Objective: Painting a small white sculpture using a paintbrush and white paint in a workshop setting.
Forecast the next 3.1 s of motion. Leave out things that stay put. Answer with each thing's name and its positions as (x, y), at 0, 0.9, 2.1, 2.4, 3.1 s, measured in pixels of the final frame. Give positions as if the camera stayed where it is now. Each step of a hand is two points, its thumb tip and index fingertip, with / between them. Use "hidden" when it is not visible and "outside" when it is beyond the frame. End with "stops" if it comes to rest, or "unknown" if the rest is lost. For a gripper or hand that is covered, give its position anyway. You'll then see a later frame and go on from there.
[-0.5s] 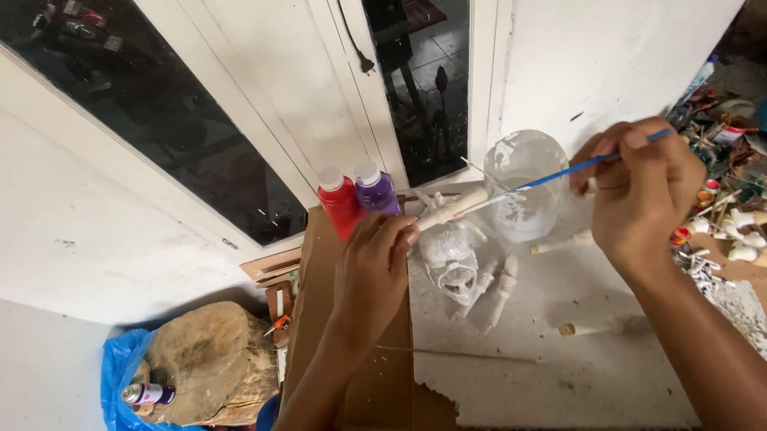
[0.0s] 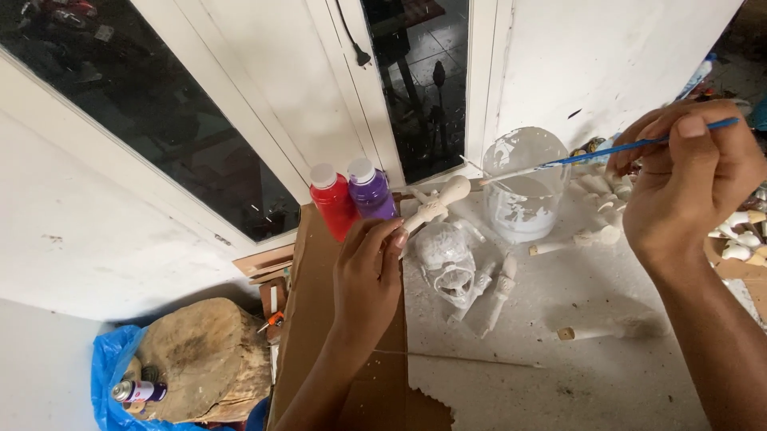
blue-handled paintbrush: (605, 152) (545, 179) (589, 157) (597, 146) (527, 195)
small white limb-shaped sculpture piece: (435, 206) (440, 213) (443, 230) (437, 227) (426, 229)
right hand: (683, 119)/(659, 138) (559, 152)/(555, 163) (683, 108)/(663, 133) (701, 115)/(680, 119) (569, 170)/(554, 181)

